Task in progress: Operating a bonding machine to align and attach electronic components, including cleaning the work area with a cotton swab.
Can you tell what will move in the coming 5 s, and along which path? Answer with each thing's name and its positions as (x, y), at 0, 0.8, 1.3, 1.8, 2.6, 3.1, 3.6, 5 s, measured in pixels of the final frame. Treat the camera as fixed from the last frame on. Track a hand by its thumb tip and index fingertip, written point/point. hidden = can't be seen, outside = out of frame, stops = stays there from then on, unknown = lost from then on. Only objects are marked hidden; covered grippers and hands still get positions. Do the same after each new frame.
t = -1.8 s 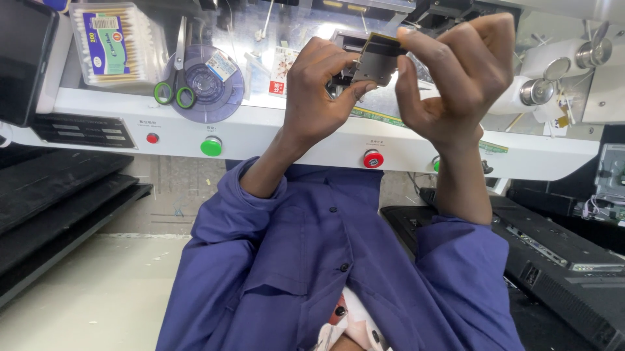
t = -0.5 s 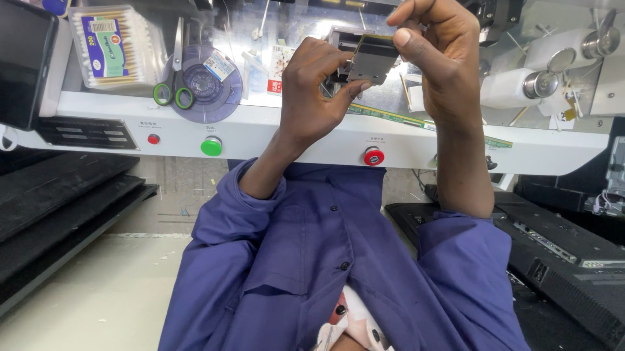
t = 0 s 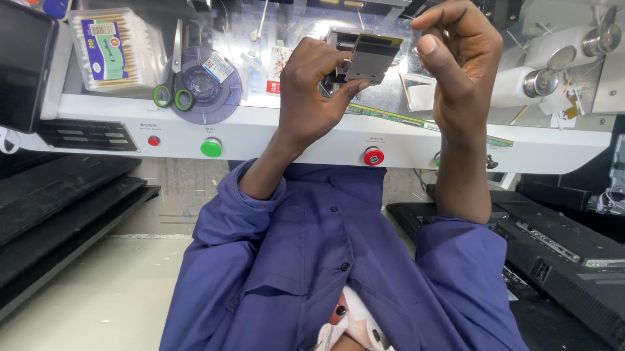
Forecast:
metal clamp holder plate: (372, 59) (371, 59) (369, 57) (368, 57) (368, 56) (371, 52) (372, 48) outside
amber flexible chip film: (382, 39) (380, 36) (372, 32) (370, 32) (372, 30) (380, 29) (381, 22) hidden
left hand: (369, 79)/(360, 60) (370, 78)/(359, 66) (369, 77)/(357, 68) (369, 76)/(358, 68) (371, 77)/(359, 68) (369, 74)/(358, 65) (370, 71)/(359, 60) outside/(351, 7)
right hand: (422, 39)/(416, 29) (405, 48)/(398, 37) (386, 30)/(387, 39) (384, 30)/(387, 38) (385, 30)/(387, 38) (429, 29)/(413, 27) (426, 34)/(407, 37) outside/(367, 3)

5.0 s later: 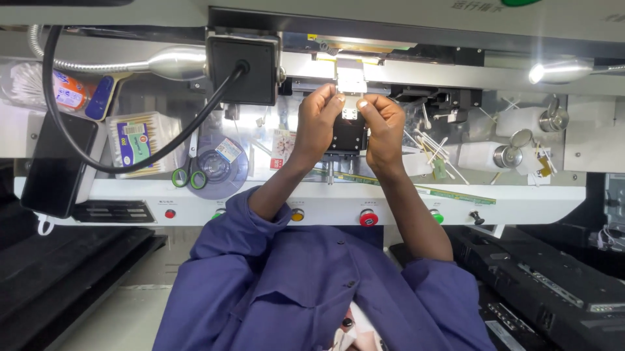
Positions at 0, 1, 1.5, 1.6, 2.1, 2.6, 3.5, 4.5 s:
right hand: (357, 104)/(355, 111) (354, 99)/(352, 105) (366, 106)/(359, 111) (375, 123)/(367, 122) (327, 187)/(324, 177) (334, 177)/(318, 179) stops

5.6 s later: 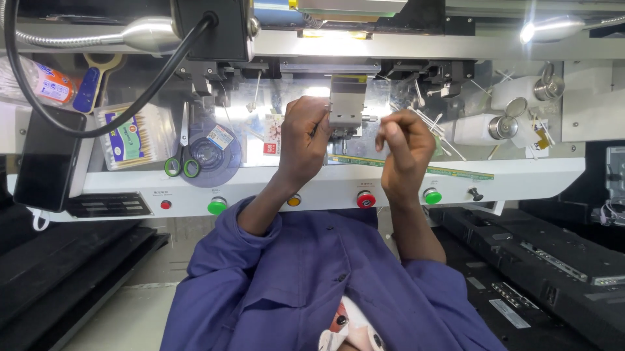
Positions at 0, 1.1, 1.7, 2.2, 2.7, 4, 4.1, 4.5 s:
metal clamp holder plate: (347, 100) (347, 106) (347, 106) (347, 107) (347, 107) (338, 65) (339, 59) (339, 57)
amber flexible chip film: (350, 78) (353, 83) (352, 81) (353, 82) (353, 82) (336, 40) (335, 30) (336, 27)
left hand: (330, 109)/(331, 131) (340, 131)/(336, 132) (342, 124)/(336, 132) (341, 124)/(337, 132) (341, 124)/(336, 132) (329, 81)/(335, 96) (328, 78)/(336, 91) (327, 75)/(338, 82)
right hand: (388, 129)/(378, 125) (366, 90)/(367, 92) (366, 88)/(367, 91) (366, 89)/(368, 92) (366, 89)/(367, 91) (348, 84)/(340, 82) (347, 81)/(339, 77) (349, 77)/(343, 71)

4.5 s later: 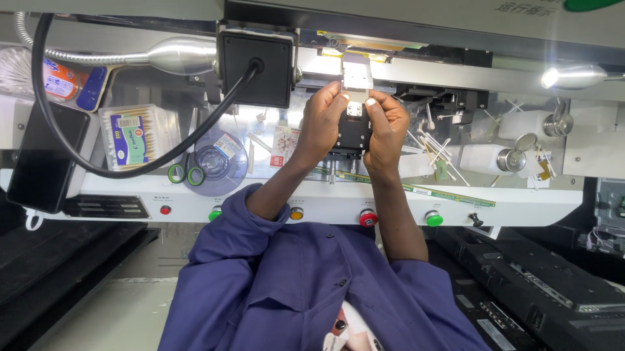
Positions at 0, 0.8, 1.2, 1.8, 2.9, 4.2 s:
right hand: (367, 102)/(361, 95) (368, 101)/(363, 93) (383, 133)/(378, 115) (332, 190)/(325, 189) (337, 179)/(321, 181) (336, 179)/(317, 181)

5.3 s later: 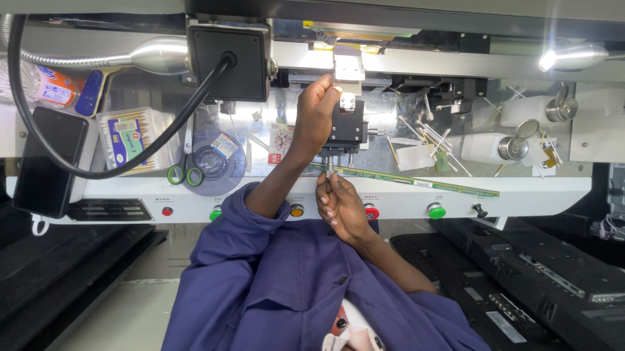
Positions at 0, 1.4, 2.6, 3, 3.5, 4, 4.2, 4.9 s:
metal clamp holder plate: (349, 72) (349, 72) (349, 71) (350, 71) (350, 71) (349, 72) (353, 75) (315, 92)
left hand: (336, 92)/(345, 98) (335, 93)/(344, 100) (336, 91)/(345, 98) (335, 91)/(344, 97) (335, 93)/(346, 97) (335, 93)/(346, 99) (339, 92)/(344, 101) (299, 94)/(303, 89)

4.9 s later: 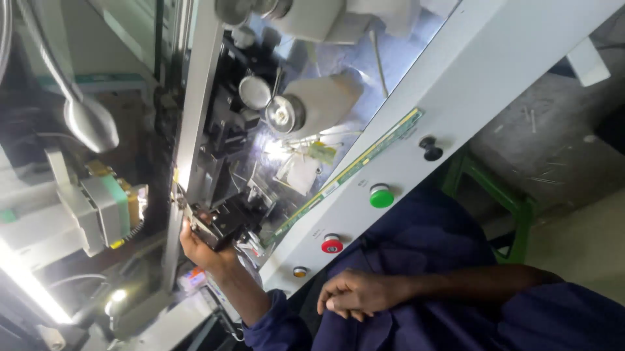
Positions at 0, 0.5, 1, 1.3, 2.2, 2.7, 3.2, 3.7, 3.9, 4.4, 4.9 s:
metal clamp holder plate: (191, 214) (205, 195) (199, 196) (182, 201) (177, 217) stops
left hand: (189, 223)/(191, 214) (185, 200)/(182, 194) (159, 207)/(165, 198) (165, 205)/(174, 195) (257, 306)/(270, 302) (286, 307)/(280, 302) (286, 304)/(280, 303) (297, 302)/(287, 300) (301, 297)/(291, 298) stops
right hand: (328, 304)/(322, 313) (351, 298)/(343, 311) (209, 203)/(218, 211) (316, 259)/(317, 268) (297, 304)/(295, 298) (276, 299)/(276, 291) (268, 301)/(267, 294) (259, 305)/(261, 294) (248, 315)/(252, 303) (248, 311)/(249, 297) (169, 210)/(163, 207)

